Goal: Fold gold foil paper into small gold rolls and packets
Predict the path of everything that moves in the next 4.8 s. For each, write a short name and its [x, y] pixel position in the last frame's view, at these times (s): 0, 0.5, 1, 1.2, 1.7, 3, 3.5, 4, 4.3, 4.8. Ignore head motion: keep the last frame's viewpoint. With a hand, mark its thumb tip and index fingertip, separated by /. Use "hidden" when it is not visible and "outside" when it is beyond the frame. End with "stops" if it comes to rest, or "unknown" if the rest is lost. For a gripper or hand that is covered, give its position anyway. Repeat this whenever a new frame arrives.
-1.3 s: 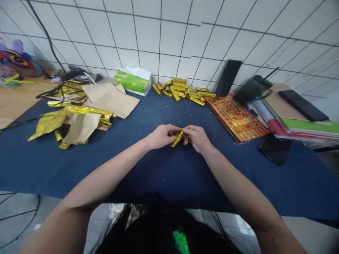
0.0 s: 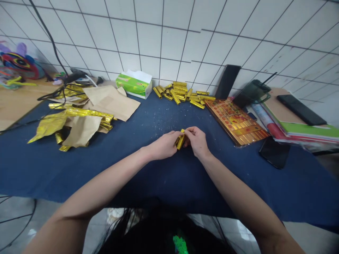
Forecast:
gold foil paper roll: [181, 140] [180, 138] [180, 138] [180, 138] [182, 135] [181, 128] [178, 130] [176, 133] [176, 134] [178, 137]
left hand: [174, 145]/[186, 140] [173, 144]/[183, 137] [174, 144]/[184, 137] [173, 146]/[184, 138] [180, 145]/[188, 137] [176, 128]/[174, 121] [174, 126]/[172, 127] [175, 131]/[174, 132] [174, 133]/[174, 133] [178, 136]/[175, 136]
right hand: [184, 131]/[186, 133] [182, 133]/[184, 128] [182, 135]/[183, 128] [181, 135]/[183, 129] [184, 132]/[186, 127] [187, 131]/[187, 128] [180, 136]/[178, 127] [179, 138]/[176, 130] [181, 138]/[175, 132] [182, 137]/[179, 135]

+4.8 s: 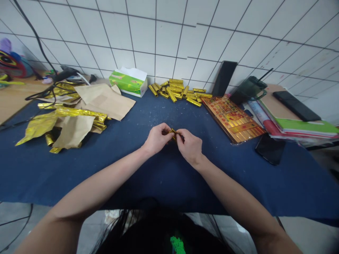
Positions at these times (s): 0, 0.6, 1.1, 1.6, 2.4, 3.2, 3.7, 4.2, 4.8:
gold foil paper roll: [174, 135] [174, 137] [173, 140] [171, 136] [173, 128] [176, 130] stops
left hand: [174, 134]/[171, 135] [173, 133]/[175, 134] [169, 134]/[170, 135] [167, 134]/[168, 134] [164, 126]/[162, 127] [166, 130]/[166, 130] [168, 130]/[166, 130] [169, 131]/[167, 131] [169, 128]/[167, 131]
right hand: [179, 135]/[175, 133] [178, 136]/[175, 135] [176, 137]/[173, 136] [173, 139]/[171, 138] [179, 131]/[179, 134] [185, 129]/[187, 130] stops

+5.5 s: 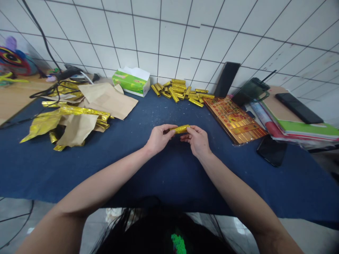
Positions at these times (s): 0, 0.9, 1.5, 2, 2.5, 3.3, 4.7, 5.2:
left hand: [175, 131]/[178, 127] [175, 134]/[179, 132] [177, 133]/[181, 130] [177, 130]/[176, 128] [175, 128]/[175, 127] [177, 130]/[176, 129] [174, 128]/[170, 126] [173, 131]/[172, 131]
right hand: [187, 128]/[188, 128] [184, 130]/[185, 132] [182, 131]/[181, 127] [186, 128]/[186, 129] [184, 129]/[182, 128] [181, 132]/[179, 131] [181, 134]/[178, 130] [177, 136]/[176, 128]

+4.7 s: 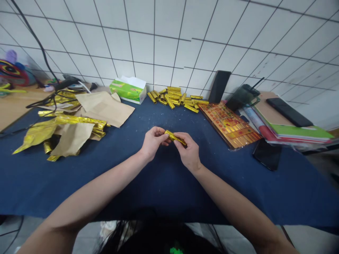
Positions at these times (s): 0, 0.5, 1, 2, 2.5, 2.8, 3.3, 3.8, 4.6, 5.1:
gold foil paper roll: [175, 138] [171, 139] [171, 143] [174, 149] [174, 147] [174, 146] [171, 144] [174, 139] stops
left hand: [170, 135]/[165, 133] [169, 137]/[167, 138] [168, 145]/[170, 144] [172, 143]/[174, 143] [171, 142]/[174, 143] [172, 143]/[173, 142] [169, 142]/[169, 140] [167, 137]/[166, 136] [172, 136]/[171, 135] [168, 135]/[166, 136]

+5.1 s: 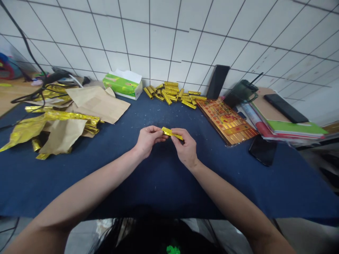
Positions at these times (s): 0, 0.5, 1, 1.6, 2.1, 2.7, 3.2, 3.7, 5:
gold foil paper roll: [172, 134] [168, 139] [169, 151] [171, 152] [173, 148] [168, 131] [171, 131] [173, 133] [177, 133]
left hand: [164, 131]/[162, 132] [164, 133]/[163, 133] [169, 142]/[167, 140] [168, 143]/[168, 142] [167, 140]/[166, 139] [160, 132]/[157, 132] [161, 133]/[160, 133] [163, 137]/[162, 136] [169, 141]/[169, 142]
right hand: [174, 137]/[171, 133] [173, 138]/[167, 131] [169, 138]/[170, 140] [169, 139]/[170, 141] [171, 135]/[173, 135] [174, 134]/[179, 130] [177, 132]/[177, 136] [180, 130]/[179, 132] [184, 128]/[187, 127]

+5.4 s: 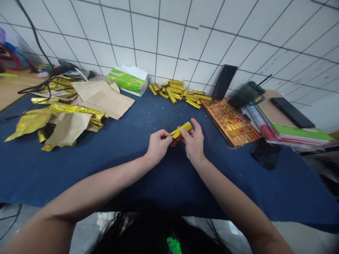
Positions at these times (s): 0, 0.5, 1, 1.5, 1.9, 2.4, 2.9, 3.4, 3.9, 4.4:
gold foil paper roll: [181, 131] [181, 130] [181, 131] [181, 130] [180, 129] [179, 129] [177, 130] [176, 133] [176, 134] [175, 135]
left hand: [173, 138]/[172, 140] [172, 139]/[172, 141] [172, 138]/[171, 140] [172, 138]/[172, 141] [172, 138]/[171, 141] [171, 138]/[170, 140] [171, 137]/[171, 139] [171, 137]/[172, 139] [176, 135]/[173, 130] [173, 132]/[173, 131]
right hand: [182, 129]/[191, 120] [180, 130]/[189, 121] [176, 134]/[188, 119] [177, 133]/[189, 119] [174, 135]/[188, 117] [174, 135]/[185, 118] [174, 135]/[175, 129] [173, 135]/[173, 130] [177, 134]/[173, 131] [178, 134]/[173, 133]

